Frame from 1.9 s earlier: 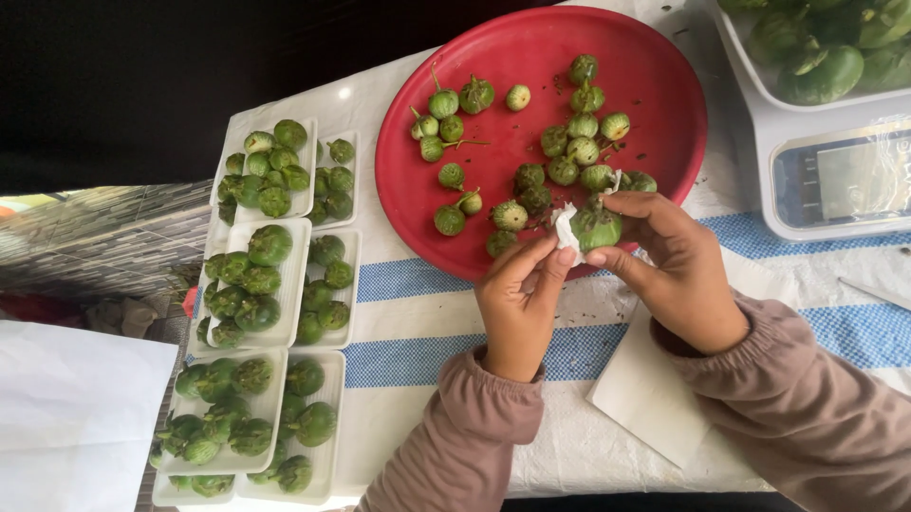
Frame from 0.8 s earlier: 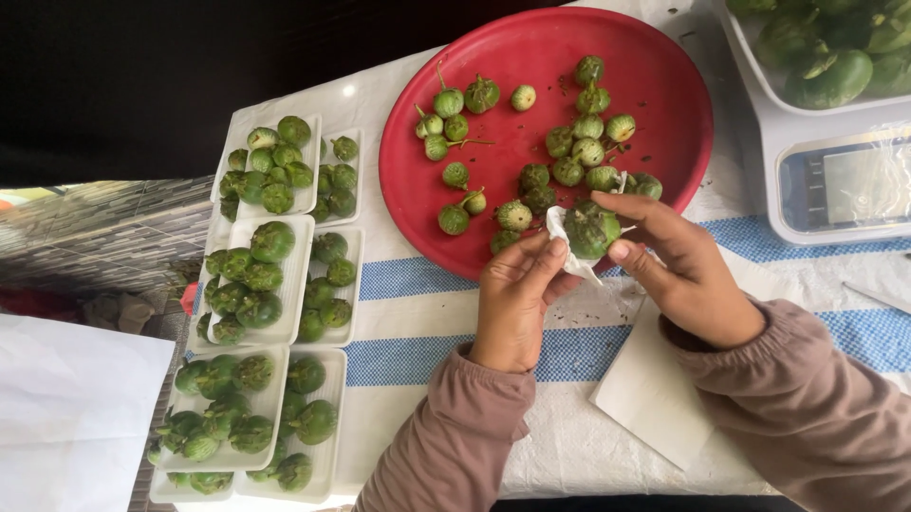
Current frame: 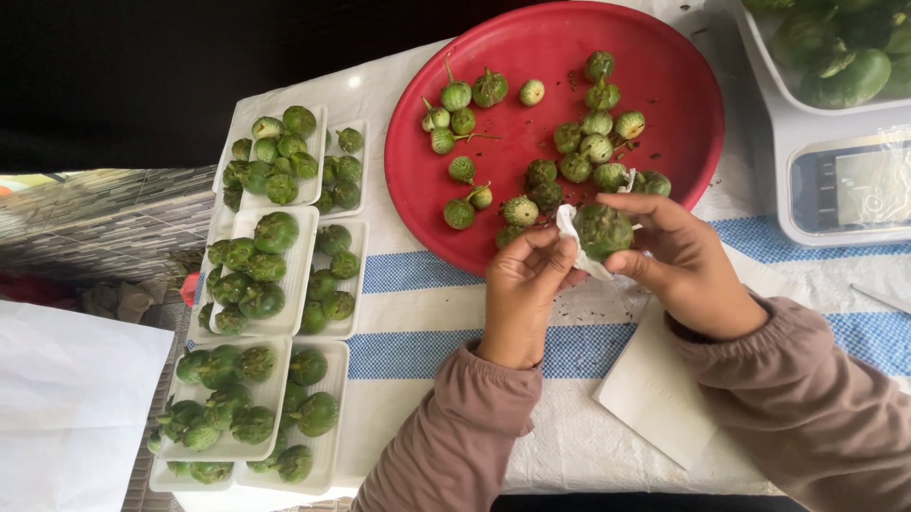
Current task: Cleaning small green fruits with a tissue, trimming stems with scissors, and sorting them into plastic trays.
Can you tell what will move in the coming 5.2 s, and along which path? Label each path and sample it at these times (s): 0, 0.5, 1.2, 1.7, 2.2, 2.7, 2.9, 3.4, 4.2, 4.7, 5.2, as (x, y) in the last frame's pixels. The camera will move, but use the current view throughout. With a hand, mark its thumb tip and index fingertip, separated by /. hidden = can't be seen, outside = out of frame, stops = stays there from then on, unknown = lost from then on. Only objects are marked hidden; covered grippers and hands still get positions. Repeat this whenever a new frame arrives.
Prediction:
large round green eggplant: (602, 230) (599, 252) (598, 249) (596, 252) (620, 234) (615, 244) (616, 241) (616, 247) (612, 235) (612, 255) (603, 231)
crumpled white tissue: (575, 239) (573, 244) (564, 247) (569, 240) (589, 248) (583, 253) (584, 253) (587, 260) (587, 244) (580, 260) (578, 254)
left hand: (571, 245)/(567, 232) (566, 252)/(559, 241) (560, 246)/(556, 241) (563, 243)/(565, 228) (581, 254)/(586, 239) (573, 250)/(578, 235) (574, 249)/(578, 232) (577, 251)/(575, 238) (581, 253)/(579, 239) (573, 246)/(577, 228) (565, 241)/(565, 227)
right hand: (608, 264)/(602, 202) (612, 275)/(587, 222) (620, 266)/(593, 221) (618, 276)/(592, 220) (628, 254)/(604, 202) (626, 266)/(604, 210) (629, 261)/(615, 207) (636, 257)/(607, 218) (606, 272)/(607, 206) (616, 289)/(596, 226) (615, 262)/(603, 204)

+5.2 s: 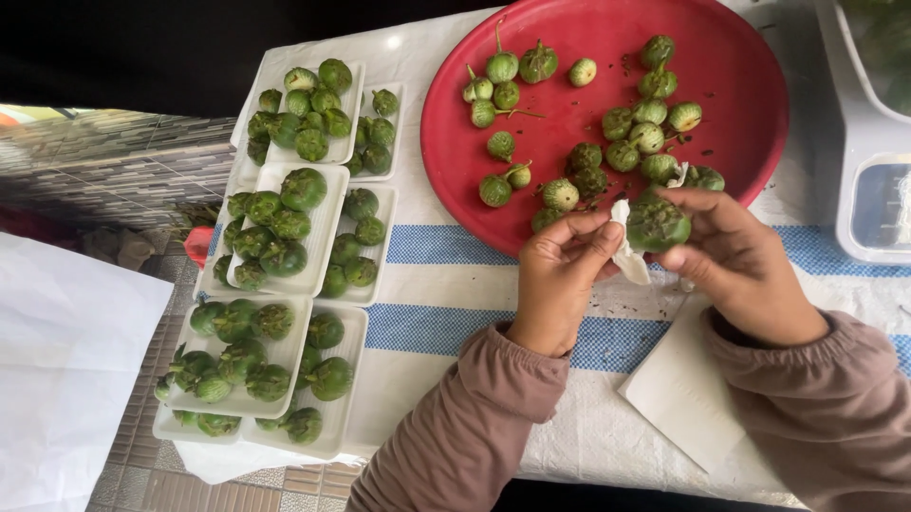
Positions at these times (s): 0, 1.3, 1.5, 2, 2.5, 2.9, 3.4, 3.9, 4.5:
large round green eggplant: (656, 223) (656, 227) (654, 240) (648, 247) (647, 219) (653, 235) (640, 247) (658, 232) (647, 244)
left hand: (616, 229)/(614, 215) (618, 231)/(617, 220) (620, 234)/(622, 221) (612, 230)/(616, 222) (611, 226)/(605, 212) (612, 226)/(612, 215) (616, 244)/(617, 227) (637, 252)/(641, 240) (636, 246)/(633, 238)
right hand: (667, 256)/(659, 194) (649, 265)/(664, 199) (654, 274)/(650, 207) (659, 279)/(635, 213) (654, 256)/(655, 194) (645, 276)/(648, 208) (631, 286)/(641, 216) (646, 272)/(673, 203) (650, 277)/(653, 210)

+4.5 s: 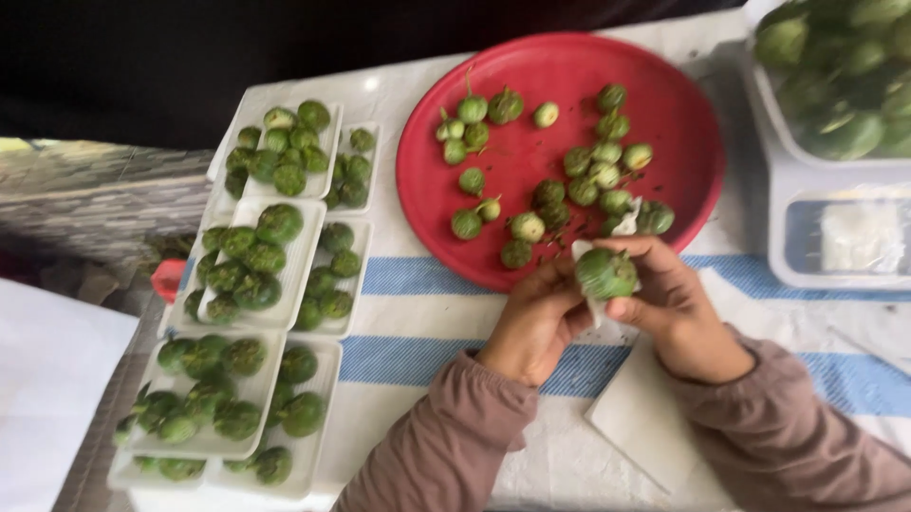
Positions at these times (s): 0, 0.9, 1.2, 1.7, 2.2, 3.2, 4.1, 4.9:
large round green eggplant: (605, 274) outside outside outside outside hidden hidden hidden
crumpled white tissue: (587, 279) (587, 283) (582, 284) (583, 284) (588, 278) (630, 385) (596, 274) (547, 298)
small striped green eggplant: (515, 253) (515, 253) (515, 253) (515, 253) (515, 253) (515, 253) (634, 236) (576, 244)
left hand: (596, 277)/(592, 269) (572, 268)/(565, 269) (568, 267)/(561, 267) (569, 267)/(561, 267) (570, 261)/(580, 246) (644, 353)/(659, 363) (578, 259)/(599, 253) (552, 244)/(551, 277)
right hand: (608, 306)/(609, 243) outside outside outside outside (693, 139)/(690, 143) (647, 270)/(648, 217) (883, 308)/(868, 280)

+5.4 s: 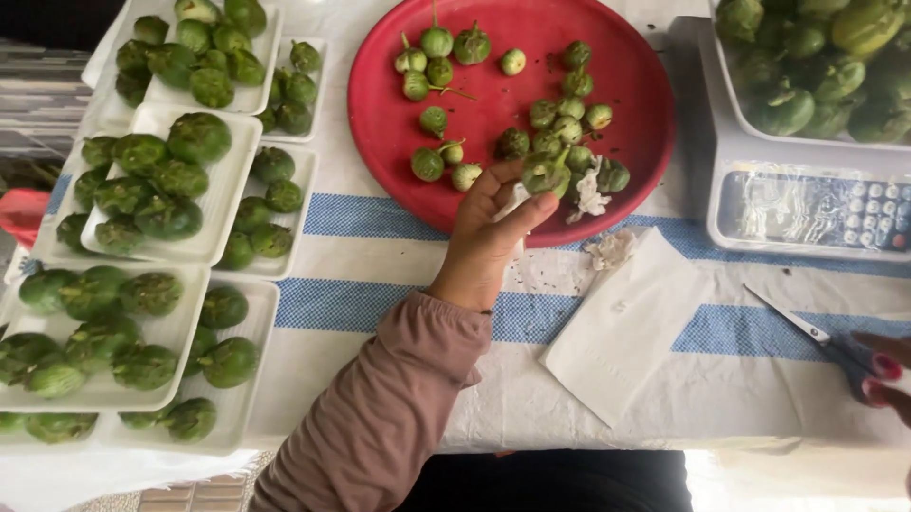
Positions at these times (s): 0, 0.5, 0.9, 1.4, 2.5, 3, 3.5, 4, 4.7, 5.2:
crumpled white tissue: (515, 210) (519, 209) (519, 206) (519, 208) (520, 211) (518, 211) (553, 239) (572, 253) (574, 198) (577, 185)
small striped green eggplant: (545, 175) (552, 184) (555, 185) (555, 190) (553, 193) (548, 183) (575, 187) (597, 200) (611, 204) (588, 201)
blue-handled scissors: (817, 334) (861, 345) (622, 234) (604, 221) (602, 231) (697, 263) (792, 295) stops
left hand: (549, 200)/(537, 164) (565, 210)/(547, 162) (571, 215)/(548, 157) (571, 215)/(549, 157) (570, 217)/(549, 167) (564, 201)/(551, 163) (546, 190)/(555, 181) (575, 200)/(598, 189) (567, 196)/(569, 204) (591, 220)/(570, 186)
right hand: (861, 381)/(859, 334) (852, 356)/(831, 299) (615, 293)/(597, 258) (603, 272)/(583, 246) (601, 283)/(591, 276) unknown

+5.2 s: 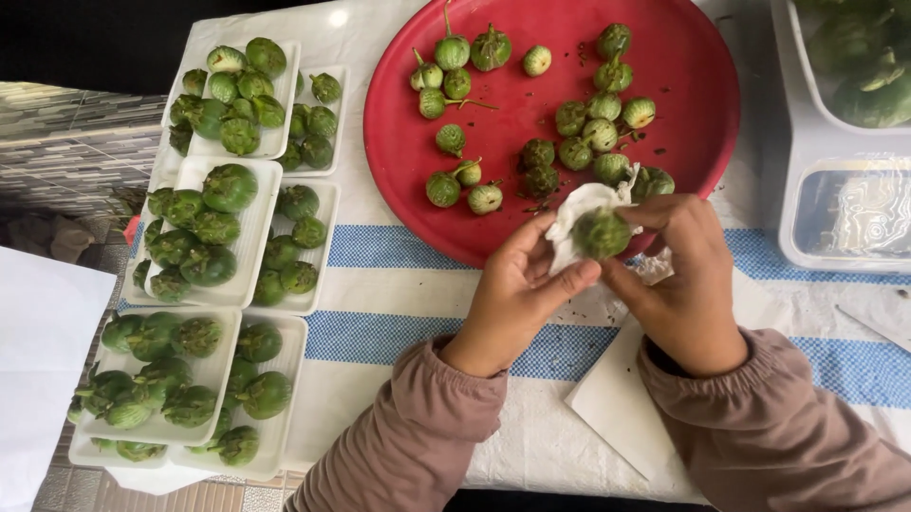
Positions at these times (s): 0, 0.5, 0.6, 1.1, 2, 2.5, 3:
crumpled white tissue: (581, 220) (598, 256) (602, 259) (622, 226) (614, 232) (617, 238) (616, 219)
small striped green eggplant: (602, 232) (592, 235) (593, 233) (577, 229) (600, 253) (592, 245) (610, 254)
left hand: (591, 266)/(579, 217) (573, 250)/(578, 201) (572, 249)/(580, 202) (592, 261)/(563, 208) (613, 276)/(595, 232) (613, 271)/(589, 214) (616, 276)/(598, 220)
right hand: (596, 252)/(622, 219) (614, 254)/(612, 222) (615, 256)/(621, 218) (628, 241)/(636, 219) (627, 239)/(605, 214) (613, 253)/(620, 205) (633, 236)/(622, 210)

